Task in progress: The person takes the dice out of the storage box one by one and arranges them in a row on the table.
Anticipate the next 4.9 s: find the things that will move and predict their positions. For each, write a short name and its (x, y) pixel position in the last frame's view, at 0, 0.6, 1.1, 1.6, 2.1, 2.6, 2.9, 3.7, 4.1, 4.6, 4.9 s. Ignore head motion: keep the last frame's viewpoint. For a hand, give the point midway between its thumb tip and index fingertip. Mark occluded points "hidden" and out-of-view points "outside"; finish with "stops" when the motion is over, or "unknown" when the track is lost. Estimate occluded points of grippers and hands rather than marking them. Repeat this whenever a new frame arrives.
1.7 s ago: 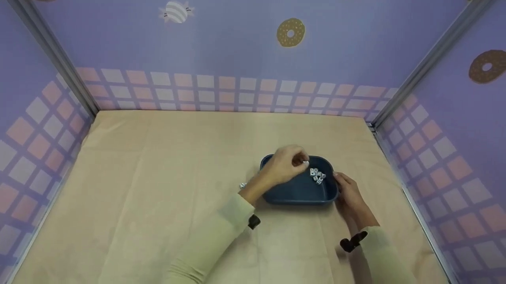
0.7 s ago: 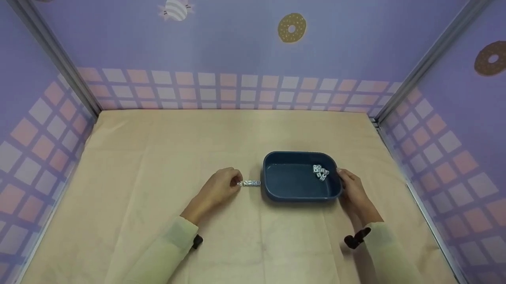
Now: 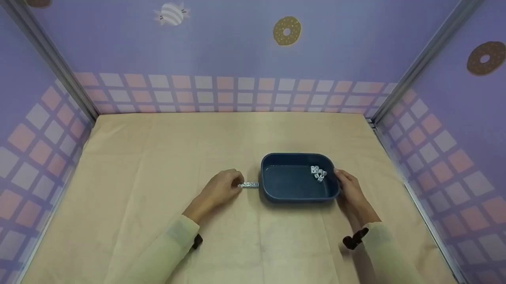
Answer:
small white die: hidden hidden hidden hidden hidden hidden hidden (303, 178) (299, 173) (243, 177) (230, 185)
left hand: (239, 182) (241, 182) (261, 165) (302, 166) (316, 166) (308, 171) (306, 172) (302, 175) (298, 171) (242, 176) (228, 183)

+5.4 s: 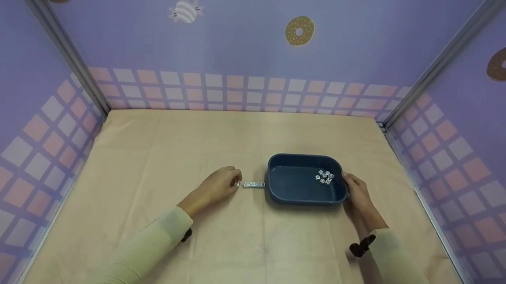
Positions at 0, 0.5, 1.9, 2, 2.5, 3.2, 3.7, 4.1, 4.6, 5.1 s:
left hand: (237, 181) (239, 181) (242, 181) (243, 182) (244, 181) (256, 159) (304, 167) (319, 171) (317, 177) (315, 181)

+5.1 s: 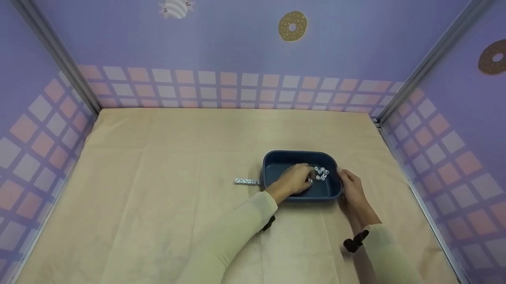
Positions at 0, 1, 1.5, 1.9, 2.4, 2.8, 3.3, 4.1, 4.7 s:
small white die: (310, 181) (245, 172) (231, 181) stops
left hand: (310, 177) (247, 170) (231, 179) (233, 178) (235, 178) (236, 179) (236, 179) (236, 180) (282, 157)

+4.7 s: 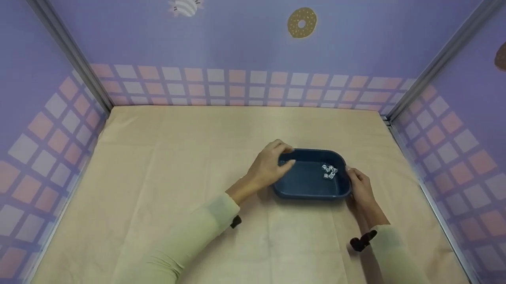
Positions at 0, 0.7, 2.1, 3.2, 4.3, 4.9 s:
small white die: hidden (327, 176) (321, 172) (252, 174) stops
left hand: (290, 155) (329, 174) (321, 168) (250, 172) stops

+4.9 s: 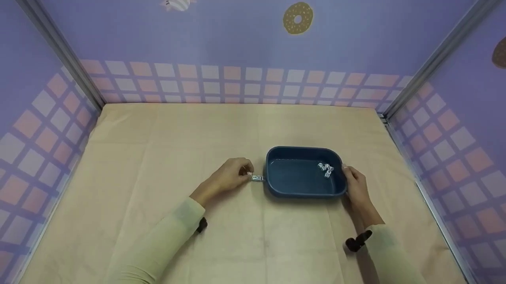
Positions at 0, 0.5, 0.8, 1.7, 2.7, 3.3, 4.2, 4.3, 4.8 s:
small white die: (250, 173) (234, 171) (231, 178) hidden hidden (232, 178) stops
left hand: (249, 171) (235, 170) (231, 176) (243, 175) (246, 173) (295, 162) (323, 167) (322, 167) (316, 164)

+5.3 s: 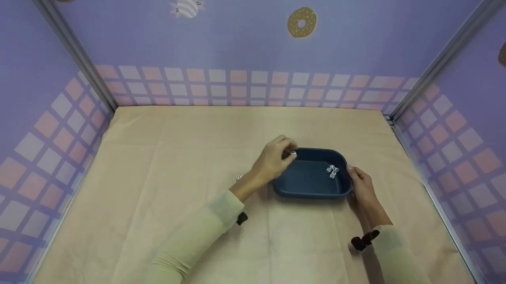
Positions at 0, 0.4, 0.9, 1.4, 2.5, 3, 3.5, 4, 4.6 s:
small white die: (293, 154) (244, 164) (232, 176) (233, 177) hidden (234, 178) stops
left hand: (293, 150) (245, 161) (232, 173) (233, 175) (255, 164) (312, 163) (327, 168) (326, 173) (327, 177)

